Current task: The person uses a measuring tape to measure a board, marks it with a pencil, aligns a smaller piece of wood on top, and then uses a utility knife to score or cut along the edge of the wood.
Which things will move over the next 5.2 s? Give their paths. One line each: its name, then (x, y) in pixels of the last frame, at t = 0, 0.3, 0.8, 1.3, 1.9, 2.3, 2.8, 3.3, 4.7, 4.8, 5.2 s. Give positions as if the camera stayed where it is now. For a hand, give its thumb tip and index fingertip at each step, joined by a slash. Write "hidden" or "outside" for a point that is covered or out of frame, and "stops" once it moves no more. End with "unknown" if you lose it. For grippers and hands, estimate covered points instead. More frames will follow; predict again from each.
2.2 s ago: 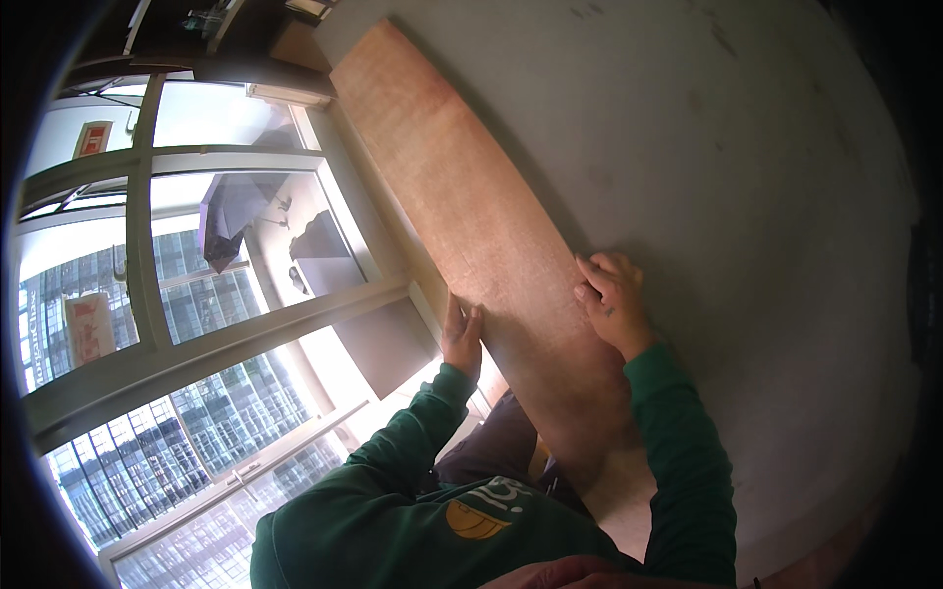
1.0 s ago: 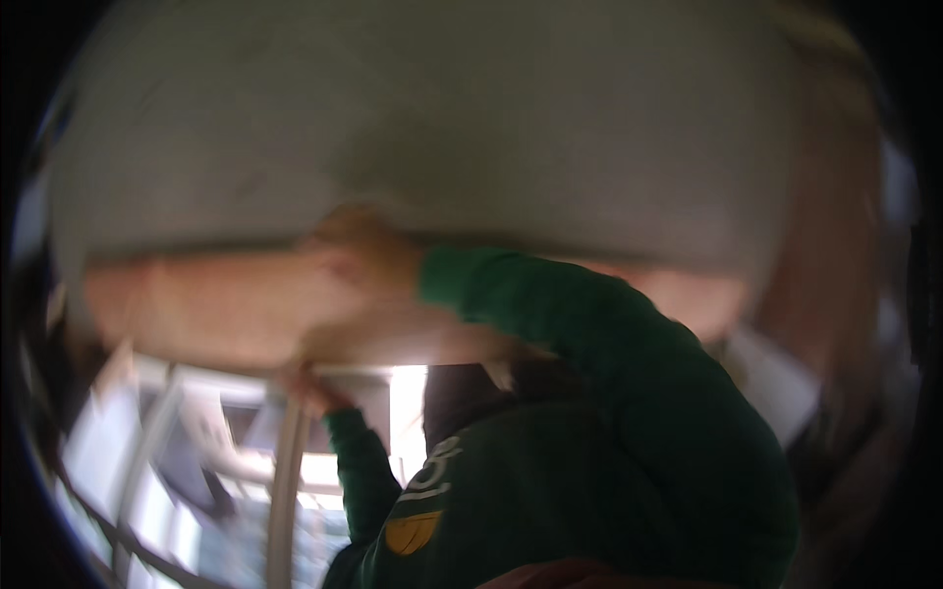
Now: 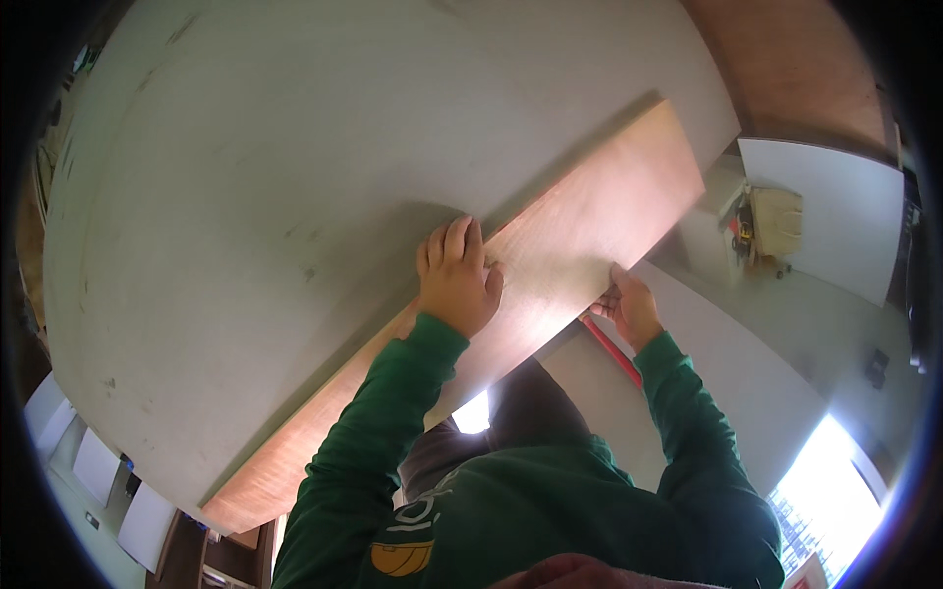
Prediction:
long plywood board: (494, 306) (501, 288) (494, 288) (491, 293) (489, 290) (487, 289) (487, 280) (482, 281) (220, 537) stops
left hand: (494, 267)/(478, 230) (486, 263)/(470, 233) (475, 262)/(460, 238) (471, 261)/(456, 237) (464, 262)/(449, 235) (459, 259)/(449, 237) (454, 255)/(447, 235) (456, 260)/(442, 240) (407, 527)/(417, 511) (406, 526)/(414, 511) (366, 567)/(364, 558)
right hand: (616, 265)/(600, 274) (606, 263)/(596, 279) (599, 265)/(593, 288) (592, 264)/(592, 288) (588, 265)/(589, 288) (588, 264)/(589, 287) (588, 263)/(587, 286) (582, 270)/(579, 292) (472, 398)/(503, 406) (458, 404)/(489, 411) (324, 492)/(327, 479)

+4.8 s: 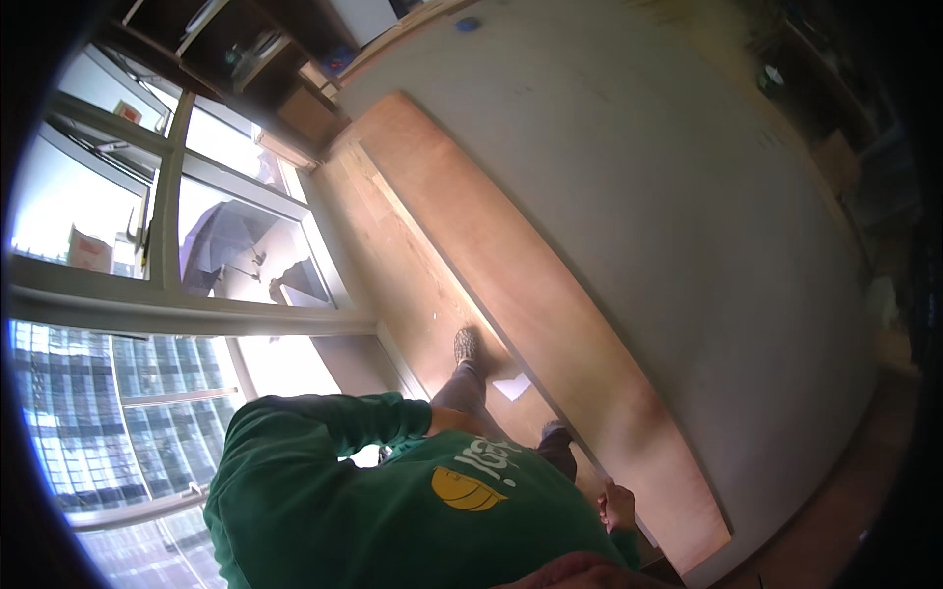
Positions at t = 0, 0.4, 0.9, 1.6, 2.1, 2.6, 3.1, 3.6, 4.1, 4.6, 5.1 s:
left hand: (481, 439)/(492, 445) (370, 359)/(384, 359) (305, 229)/(316, 220) (255, 114)/(259, 125) (267, 138)/(269, 140) (312, 99)/(311, 107) (313, 97)/(317, 99) (319, 87)/(320, 91) (270, 112)/(267, 118) (307, 94)/(306, 98) (325, 89)/(327, 92)
right hand: (611, 479)/(603, 499) (504, 343)/(517, 351) (434, 269)/(446, 273) (371, 159)/(378, 167) (347, 109)/(351, 115) (321, 121)/(325, 127) (304, 152)/(306, 158) (316, 160)/(319, 165) (325, 190)/(328, 192) (307, 151)/(316, 148) (318, 181)/(319, 186)

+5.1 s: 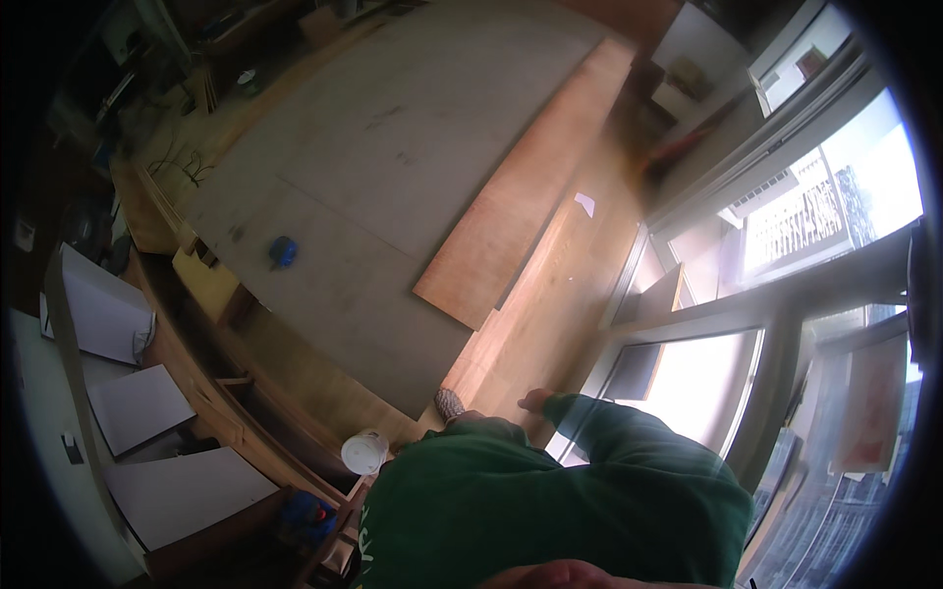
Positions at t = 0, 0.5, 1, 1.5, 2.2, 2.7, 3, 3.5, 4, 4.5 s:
left hand: (372, 477)/(375, 477) (360, 496)/(361, 493) (342, 518)/(342, 513) (308, 466)/(312, 450) (629, 121)/(638, 134) (535, 193)/(508, 165) (524, 206)/(501, 183) (556, 141)/(548, 151) (589, 83)/(584, 78) (596, 80)/(578, 74)
right hand: (522, 404)/(524, 406) (525, 412)/(527, 410) (532, 440)/(531, 443) (562, 454)/(560, 452) (635, 334)/(632, 335) (684, 263)/(682, 269) (685, 270)/(683, 281) (687, 177)/(689, 188) (682, 125)/(683, 127) (665, 90)/(667, 93)

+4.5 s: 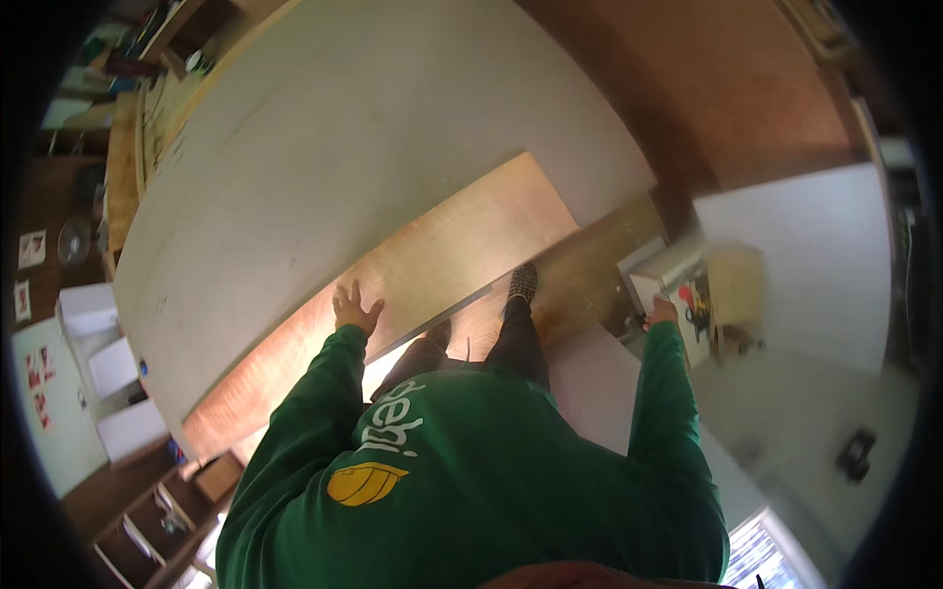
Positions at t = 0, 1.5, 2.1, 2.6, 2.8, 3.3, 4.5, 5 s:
small red cap: (685, 293) (685, 293) (685, 293) (685, 293) (685, 293) (685, 293) (634, 270) (681, 271)
left hand: (384, 301)/(358, 277) (345, 309)/(314, 309) (346, 305)/(314, 308) (408, 233)/(380, 210) (498, 192)/(487, 160) (523, 205)/(510, 173) (521, 206)/(514, 174) (529, 209)/(515, 176)
right hand: (656, 296)/(661, 300) (671, 303)/(673, 306) (626, 305)/(628, 308) (587, 337)/(589, 343) (586, 336)/(590, 343) (592, 294)/(595, 292) (629, 275)/(635, 272) (672, 284)/(679, 282)

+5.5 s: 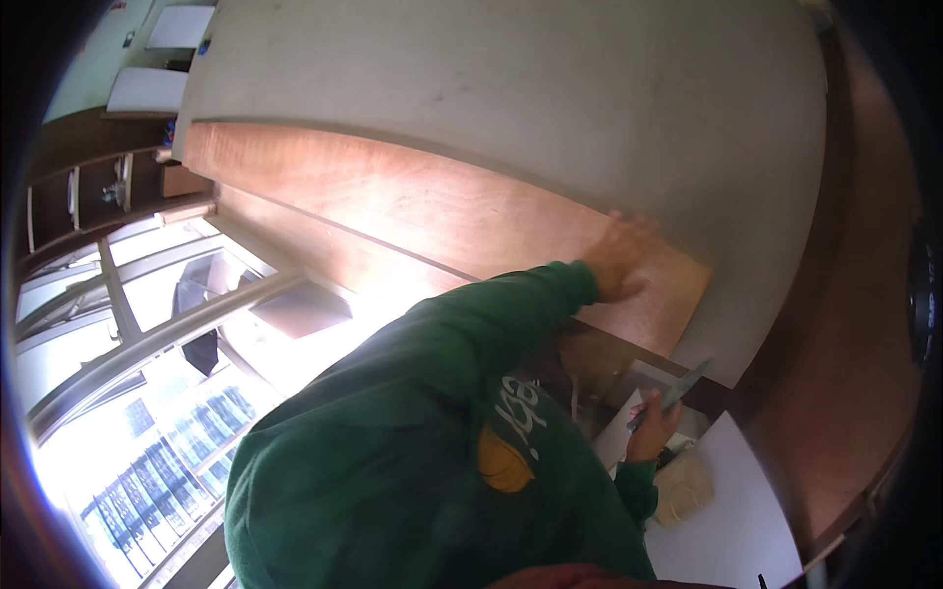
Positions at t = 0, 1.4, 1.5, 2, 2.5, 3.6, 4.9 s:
utility knife: (675, 392) (494, 155) (462, 151) (440, 155) (636, 226) (352, 134) (547, 172)
left hand: (639, 282)/(653, 239) (438, 167)/(395, 163) stops
right hand: (662, 390)/(660, 391) (515, 165)/(509, 156) (477, 156)/(474, 148) (452, 158)/(450, 151) (651, 230)/(639, 218) (361, 131)/(379, 141) (558, 176)/(568, 184)

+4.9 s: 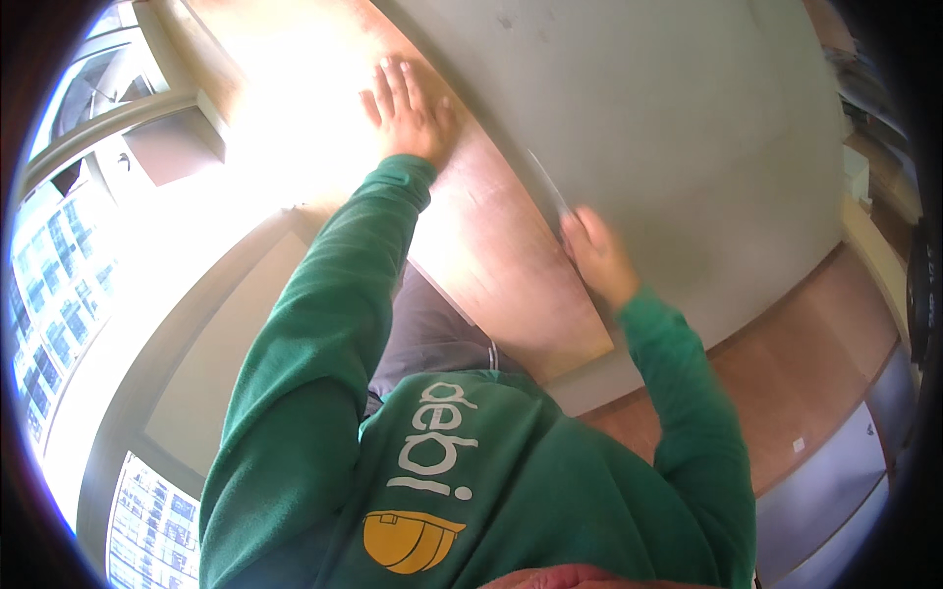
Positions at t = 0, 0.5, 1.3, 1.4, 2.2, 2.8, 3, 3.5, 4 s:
utility knife: (558, 202) (387, 2) (487, 111) (478, 104) (594, 307) (533, 181) (542, 204) (616, 307) (497, 114)
right hand: (569, 220)/(567, 225) (398, 9)/(397, 13) (506, 131)/(502, 120) (495, 120)/(491, 110) (601, 322)/(599, 306) (550, 199)/(543, 185) (554, 232)/(547, 213) (626, 323)/(623, 307) (516, 130)/(512, 115)

